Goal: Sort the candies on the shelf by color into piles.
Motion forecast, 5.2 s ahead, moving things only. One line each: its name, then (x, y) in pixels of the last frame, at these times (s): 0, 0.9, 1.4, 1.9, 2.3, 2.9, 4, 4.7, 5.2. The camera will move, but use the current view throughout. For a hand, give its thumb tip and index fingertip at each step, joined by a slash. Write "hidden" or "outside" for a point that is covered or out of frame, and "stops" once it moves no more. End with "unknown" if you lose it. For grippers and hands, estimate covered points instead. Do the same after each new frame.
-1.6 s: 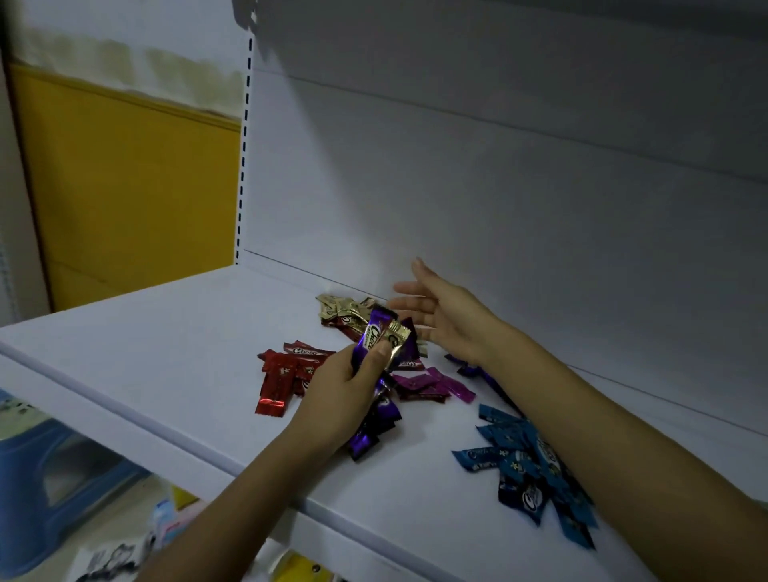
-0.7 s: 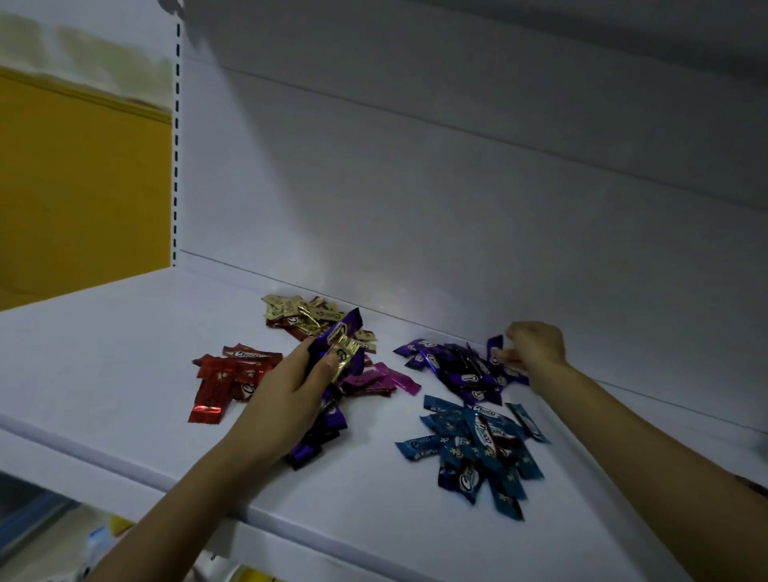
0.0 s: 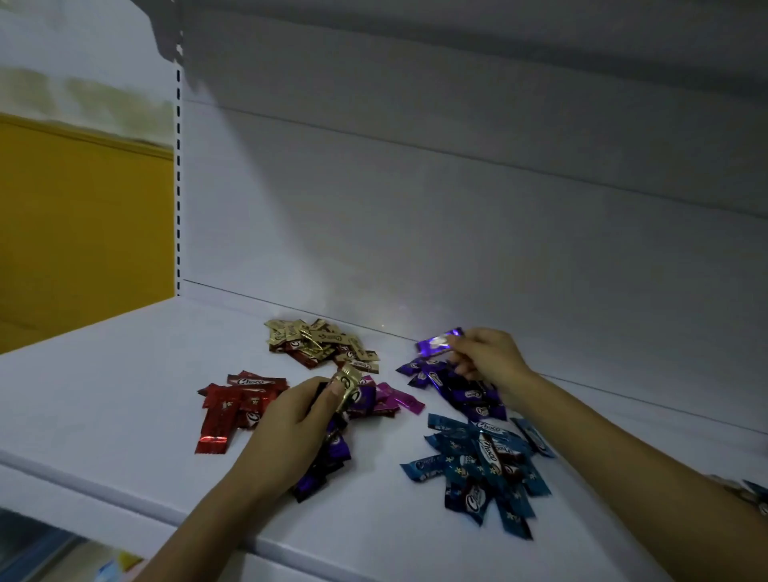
bunch of mostly purple candies: (330, 434) (325, 432) (323, 434) (320, 432) (322, 441) (323, 440) (320, 417) (323, 416) (310, 428)
purple candy: (364, 396) (351, 386) (459, 368) hidden hidden hidden hidden hidden hidden
gold candy: (346, 385) (334, 370) (355, 391) (358, 360) hidden hidden hidden hidden hidden
purple candy: hidden hidden (314, 396) (306, 390) (313, 393) (485, 376) hidden hidden hidden
purple candy: hidden hidden hidden hidden hidden hidden (313, 382) (437, 327) hidden
purple candy: hidden hidden hidden hidden hidden hidden hidden (318, 442) (305, 466)
left hand: (338, 379)/(350, 402) (326, 369)/(354, 370) (351, 389)/(334, 368) (341, 380)/(326, 368) (346, 390)/(314, 340) (351, 394)/(344, 368) (341, 385)/(340, 362) (334, 389)/(324, 364) (327, 384)/(324, 378)
right hand: (450, 340)/(447, 345) (342, 387)/(340, 380) (458, 348)/(466, 324) (370, 349)/(366, 359) (310, 382)/(312, 384) (486, 362)/(489, 356) (322, 397)/(310, 379) (432, 334)/(426, 346) (349, 372)/(344, 380)

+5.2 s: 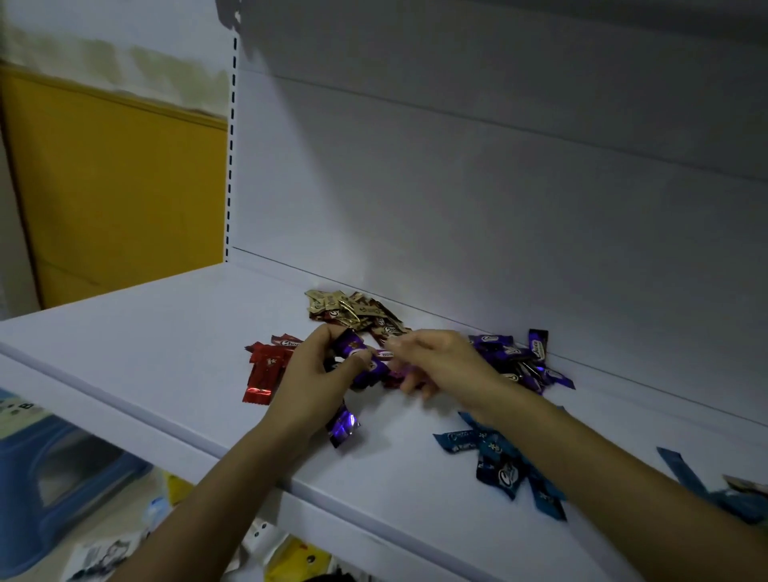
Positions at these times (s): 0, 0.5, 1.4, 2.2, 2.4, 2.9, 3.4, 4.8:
bunch of mostly purple candies: (348, 390) (353, 408) (343, 426) (333, 421) (338, 421) hidden hidden hidden
purple candy: (360, 358) (452, 318) hidden hidden hidden hidden hidden hidden
purple candy: hidden (361, 388) (399, 357) hidden hidden hidden hidden hidden
purple candy: (342, 425) (348, 423) (342, 427) (333, 423) (338, 421) (501, 351) hidden hidden
left hand: (366, 350)/(363, 344) (372, 342)/(363, 321) (360, 334)/(365, 330) (346, 336)/(355, 337) (338, 329)/(353, 333) (429, 406)/(428, 356) (452, 460)/(450, 394) outside
right hand: (388, 341)/(382, 348) (462, 322)/(454, 318) (413, 354)/(411, 348) (304, 399)/(337, 399) (327, 417)/(334, 393) (503, 344)/(506, 336) (570, 427)/(559, 418) outside

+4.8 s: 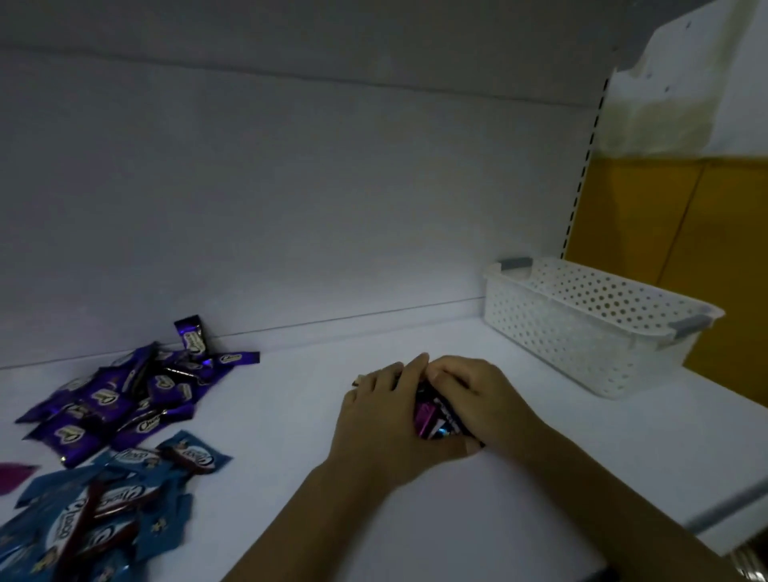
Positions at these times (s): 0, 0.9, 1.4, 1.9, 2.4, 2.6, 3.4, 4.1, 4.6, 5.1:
bunch of pink, blue and gold candies: (430, 414) (347, 357) (346, 356) outside outside outside outside outside outside outside
bunch of blue, purple and red candies: (450, 426) (418, 401) (409, 401) (430, 391) (430, 391) (430, 391) hidden hidden hidden hidden
blue candy: hidden (374, 337) (375, 340) (129, 403) hidden hidden hidden hidden hidden hidden
purple candy: hidden (341, 326) (341, 326) outside outside outside hidden hidden hidden hidden
left hand: (474, 441)/(425, 342) (345, 340)/(352, 343) (349, 341)/(352, 349) outside outside outside outside outside outside outside
right hand: (431, 369)/(421, 389) (396, 429)/(407, 357) (381, 410)/(390, 351) (155, 392)/(141, 395) outside outside outside outside outside outside

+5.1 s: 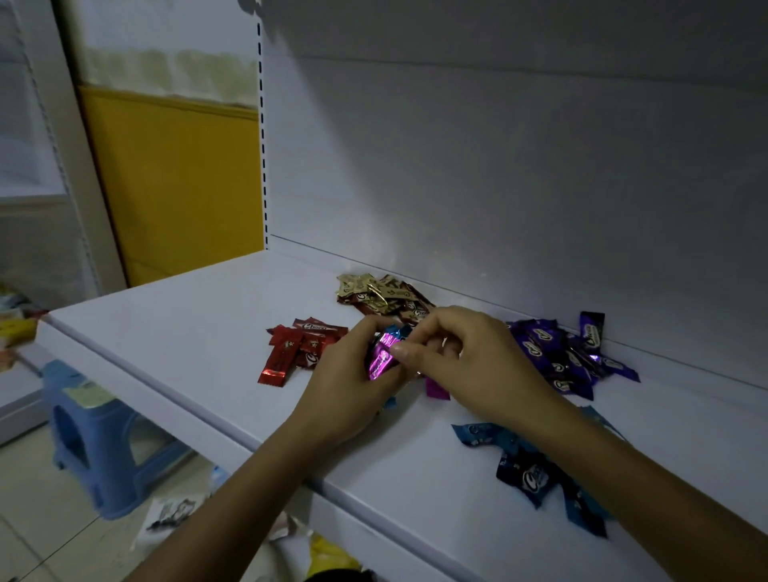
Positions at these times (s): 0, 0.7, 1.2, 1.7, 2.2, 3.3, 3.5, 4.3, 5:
bunch of pink, blue and gold candies: (388, 356) (386, 362) (356, 341) (332, 332) (321, 338) (336, 335) (342, 325) (501, 388) (492, 389)
pink candy: (384, 355) (451, 345) hidden hidden hidden hidden hidden hidden hidden
gold candy: (403, 362) (407, 371) (424, 308) hidden hidden hidden hidden hidden hidden
pink candy: hidden hidden (359, 390) (337, 378) (331, 333) hidden hidden hidden hidden
blue candy: hidden hidden (373, 367) (356, 349) (337, 373) (352, 367) (394, 348) hidden hidden
blue candy: hidden hidden hidden (322, 308) (303, 307) (327, 315) (339, 320) (506, 382) hidden
left hand: (417, 360)/(408, 322) (401, 346)/(398, 318) (366, 322)/(364, 302) (338, 307)/(336, 293) (317, 294)/(328, 294) (335, 304)/(343, 296) (358, 316)/(355, 298) (539, 409)/(526, 390) (508, 385)/(514, 381)
right hand: (392, 346)/(405, 349) (454, 324)/(461, 317) (433, 300)/(431, 309) (327, 373)/(354, 369) (347, 326)/(348, 334) (357, 353)/(365, 362) (407, 333)/(410, 347) (551, 378)/(532, 377) (568, 363)/(546, 363)

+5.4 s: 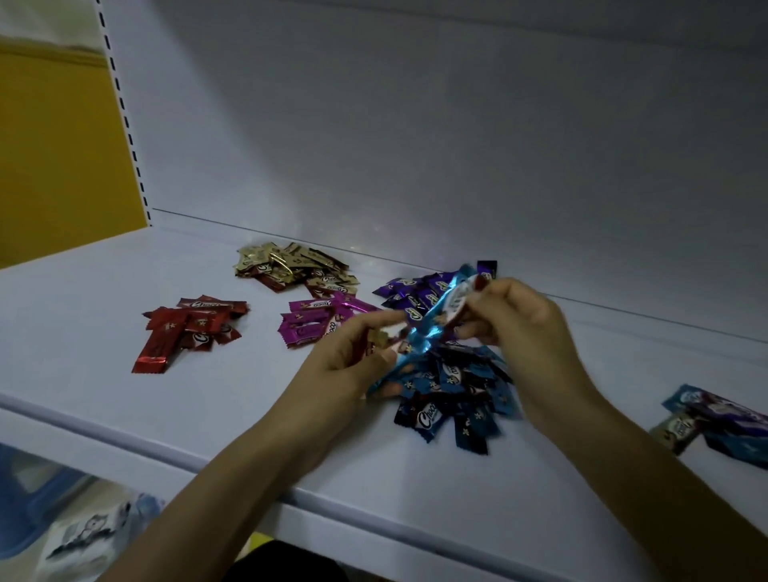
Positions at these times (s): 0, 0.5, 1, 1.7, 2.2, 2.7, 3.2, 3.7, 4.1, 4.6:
bunch of pink, blue and gold candies: (390, 358) (375, 366) (348, 380) hidden hidden hidden hidden hidden hidden hidden
bunch of blue, purple and red candies: (718, 422) (718, 422) (718, 422) (718, 422) (718, 422) outside outside outside outside (445, 313)
blue candy: (402, 356) (415, 351) (426, 358) stops
gold candy: (377, 348) (360, 390) (348, 386) (306, 233) hidden hidden hidden hidden hidden hidden
purple candy: hidden hidden hidden hidden hidden hidden hidden (744, 366) (677, 340) (464, 271)
left hand: (393, 353)/(413, 323) (397, 359)/(401, 297) (354, 317)/(379, 289) (337, 377)/(329, 305) (506, 403)/(491, 294) (767, 490)/(718, 386) outside/(748, 416) (751, 403)/(722, 384) (676, 386)/(663, 368) (434, 321)/(428, 301)
right hand: (468, 298)/(459, 304) (433, 324)/(433, 345) (444, 339)/(493, 357) (305, 231)/(305, 244) (525, 312)/(504, 326) outside outside outside (683, 344)/(678, 362) (469, 269)/(476, 284)

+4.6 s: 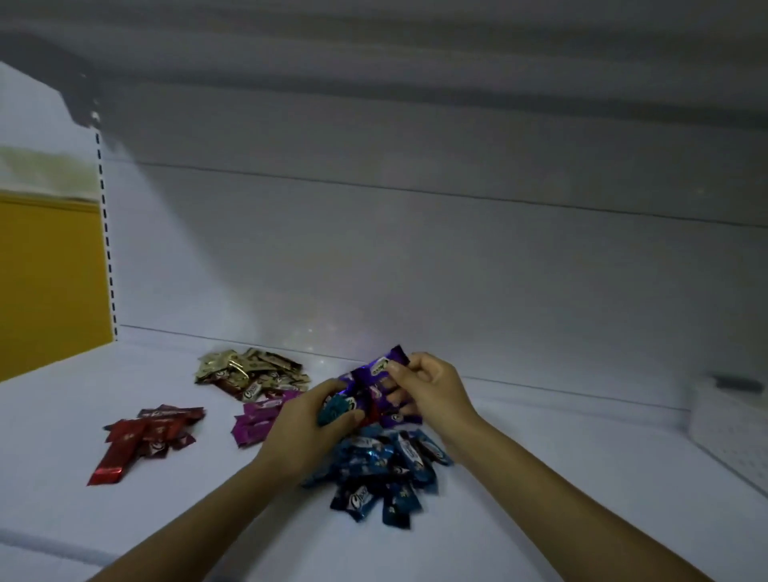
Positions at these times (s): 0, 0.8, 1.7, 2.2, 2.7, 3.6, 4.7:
bunch of blue, purple and red candies: (348, 403) (287, 364) (307, 373) (303, 372) (253, 351) (73, 407) (135, 402)
purple candy: hidden (298, 369) (376, 361) hidden hidden hidden hidden
red candy: hidden hidden (339, 387) (314, 368) (287, 348) (269, 354) (156, 435)
purple candy: hidden hidden hidden hidden (275, 354) (145, 389) (351, 349)
blue candy: hidden hidden hidden hidden hidden (113, 422) (227, 401)
left hand: (362, 410)/(358, 393) (326, 385)/(306, 349) (328, 394)/(321, 371) (331, 390)/(324, 366) (283, 362)/(274, 346) (144, 399)/(146, 389) (250, 395)/(252, 381)
right hand: (387, 364)/(392, 376) (302, 345)/(299, 347) (369, 336)/(373, 336) (328, 353)/(328, 359) (311, 355)/(305, 359) (282, 340)/(268, 343) (363, 353)/(360, 364)

